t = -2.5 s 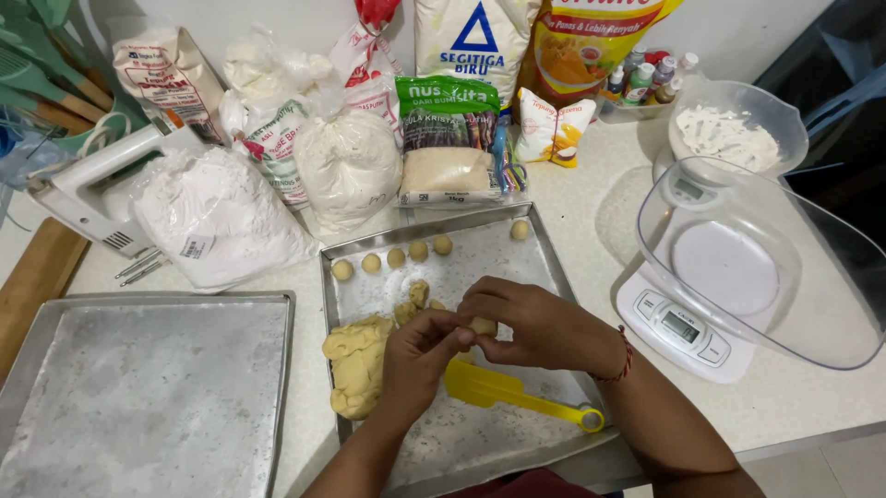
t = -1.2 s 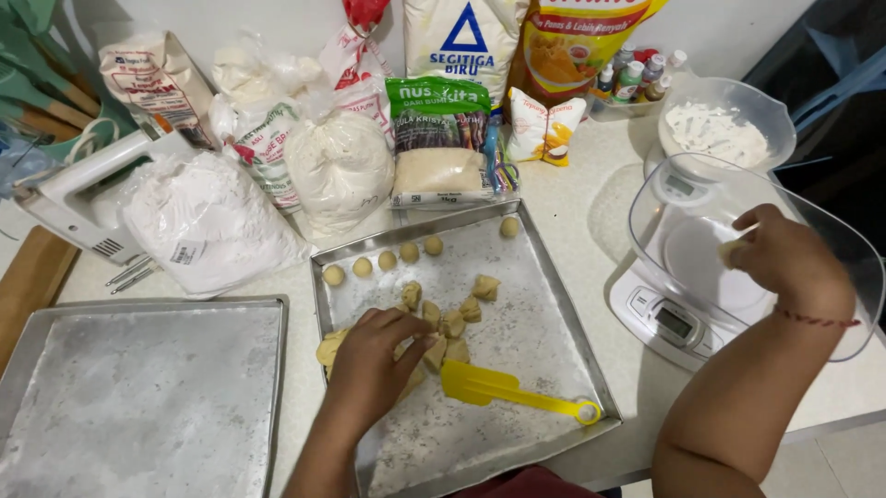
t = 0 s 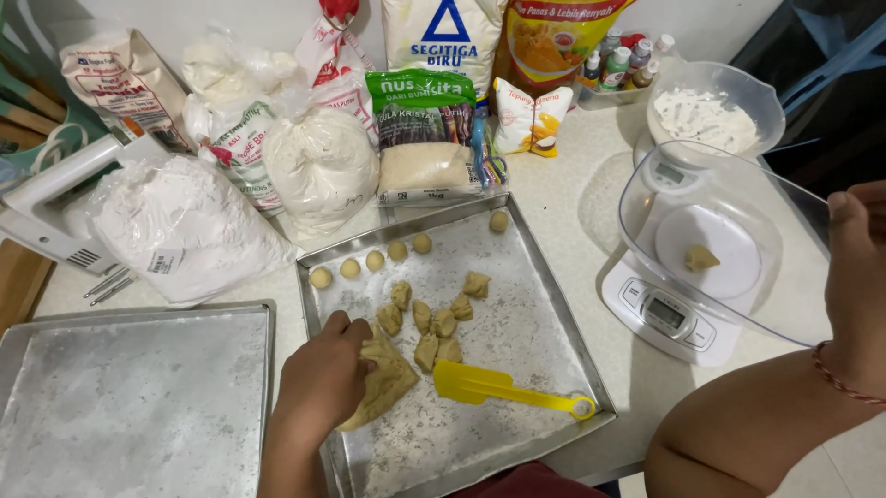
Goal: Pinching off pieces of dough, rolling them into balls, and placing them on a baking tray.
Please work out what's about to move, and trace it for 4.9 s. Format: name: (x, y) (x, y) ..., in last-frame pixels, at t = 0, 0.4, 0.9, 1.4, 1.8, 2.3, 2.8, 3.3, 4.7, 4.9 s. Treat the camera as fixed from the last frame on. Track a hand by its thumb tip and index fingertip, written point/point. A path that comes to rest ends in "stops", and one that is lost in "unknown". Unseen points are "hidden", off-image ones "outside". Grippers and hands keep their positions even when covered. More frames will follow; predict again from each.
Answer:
small piece of yellow dough: (700, 259) (700, 259) (700, 259) (702, 260) (706, 234) (452, 319) (450, 324) (457, 318) (458, 331) (457, 330)
left hand: (362, 366)/(365, 341) (355, 358)/(367, 351) (372, 354)/(371, 344) (372, 335)/(365, 344) (365, 325)/(365, 326) (451, 320)/(460, 297) (459, 330)/(465, 307) (437, 313)/(466, 306) (455, 330)/(481, 321) (453, 331)/(475, 319)
right hand: (845, 192)/(841, 199) (832, 206)/(824, 200) (734, 234)/(731, 217) (693, 260)/(697, 231) (702, 236)/(719, 234) (460, 336)/(452, 310) (460, 334)/(463, 330) (464, 332)/(466, 316) (473, 329)/(458, 315) (462, 341)/(459, 327)

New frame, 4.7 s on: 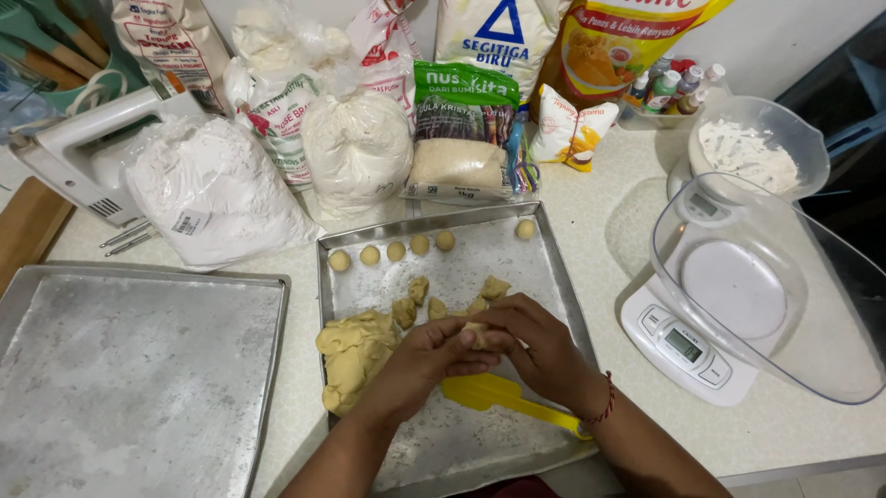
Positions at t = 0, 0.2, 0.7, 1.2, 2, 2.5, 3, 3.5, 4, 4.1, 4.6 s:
small piece of yellow dough: (475, 335) (473, 333) (472, 348) (482, 362) (476, 346) (484, 340) (474, 336) (470, 334) (466, 333) (468, 339) (459, 346)
left hand: (474, 333)/(498, 328) (471, 334)/(491, 324) (483, 356)/(484, 361) (482, 351)/(506, 348) (487, 347)/(479, 365) (479, 340)/(499, 346) (470, 322)/(495, 343) (479, 332)/(475, 360) (459, 310)/(486, 333) (463, 314)/(487, 337) (481, 345)/(485, 355)
right hand: (492, 335)/(477, 318) (478, 345)/(477, 330) (475, 364)/(473, 318) (491, 341)/(478, 340) (469, 371)/(466, 323) (506, 340)/(486, 333) (479, 345)/(473, 343) (476, 357)/(490, 353) (473, 346)/(465, 320) (479, 342)/(463, 320) (471, 362)/(457, 333)

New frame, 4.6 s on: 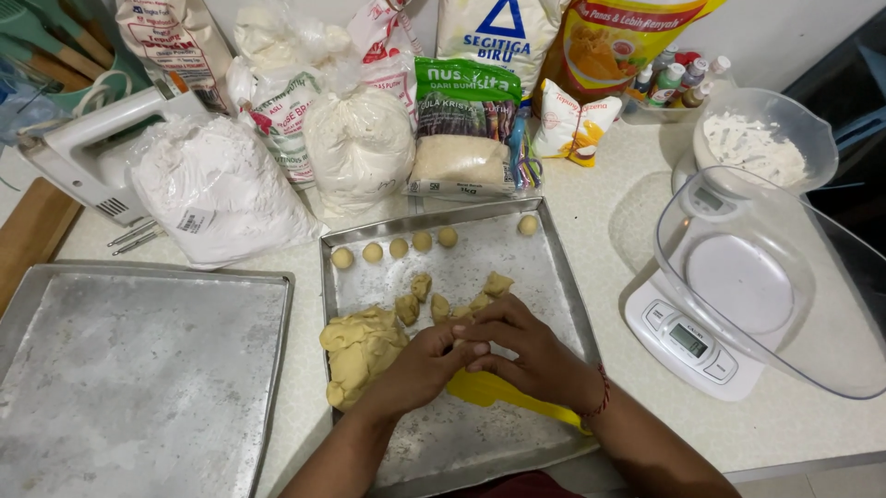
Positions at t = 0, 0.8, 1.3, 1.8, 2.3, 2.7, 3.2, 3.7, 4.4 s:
small piece of yellow dough: (461, 343) (480, 335) (471, 338) (475, 342) (472, 346) (473, 348) (458, 331) (478, 326) (479, 327)
left hand: (483, 342)/(487, 352) (473, 326)/(502, 343) (485, 339)/(477, 363) (476, 320)/(497, 338) (472, 325)/(488, 344) (468, 327)/(483, 354) (457, 314)/(475, 334) (453, 320)/(478, 298) (475, 326)/(485, 311)
right hand: (473, 359)/(458, 330) (495, 334)/(486, 327) (475, 356)/(462, 324) (484, 329)/(467, 326) (481, 333)/(479, 333) (478, 343)/(475, 339) (496, 313)/(486, 302) (473, 334)/(485, 334) (477, 333)/(495, 347)

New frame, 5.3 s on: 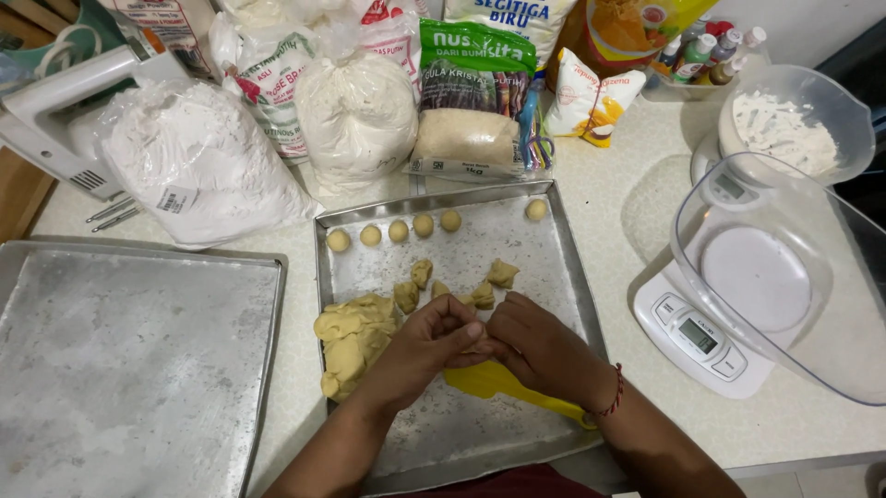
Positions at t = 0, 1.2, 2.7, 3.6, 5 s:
small piece of yellow dough: hidden (476, 337) (478, 339) hidden (487, 316)
left hand: (480, 328)/(478, 328) (474, 322)/(496, 326) (489, 345)/(498, 353) (495, 369)/(498, 394) (482, 326)/(487, 310)
right hand: (477, 346)/(495, 349) (488, 337)/(478, 327) (489, 349)/(495, 345) (491, 365)/(500, 332) (489, 333)/(492, 312)

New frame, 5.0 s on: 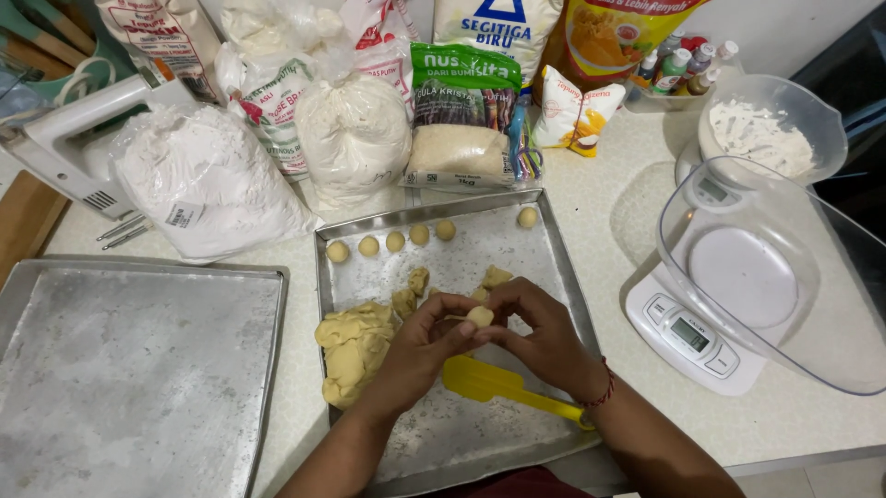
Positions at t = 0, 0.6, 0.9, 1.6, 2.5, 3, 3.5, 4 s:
left hand: (474, 326)/(480, 312) (477, 333)/(472, 295) (483, 341)/(477, 303) (471, 321)/(485, 311) (473, 323)/(486, 306) (479, 329)/(489, 314) (474, 325)/(485, 307) (482, 338)/(491, 347)
right hand: (481, 332)/(484, 313) (483, 327)/(478, 305) (491, 330)/(488, 325) (494, 325)/(485, 323) (492, 325)/(485, 323) (488, 330)/(479, 320) (488, 321)/(481, 311) (481, 347)/(476, 350)

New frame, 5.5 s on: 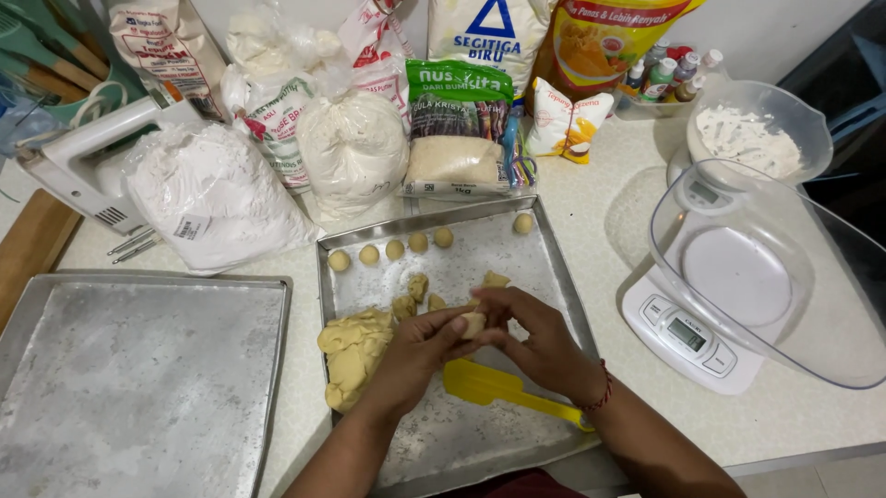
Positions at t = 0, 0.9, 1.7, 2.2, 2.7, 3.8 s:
small piece of yellow dough: (472, 325) (472, 331) (475, 341) (476, 347) (465, 318) (476, 325)
left hand: (467, 324)/(483, 308) (474, 333)/(490, 313) (474, 332)/(498, 348) (477, 331)/(499, 348) (447, 315)/(471, 286) (482, 341)/(487, 314)
right hand: (482, 335)/(474, 296) (480, 339)/(479, 340) (476, 344)/(470, 330) (498, 323)/(468, 315) (483, 320)/(498, 330) (482, 325)/(495, 340)

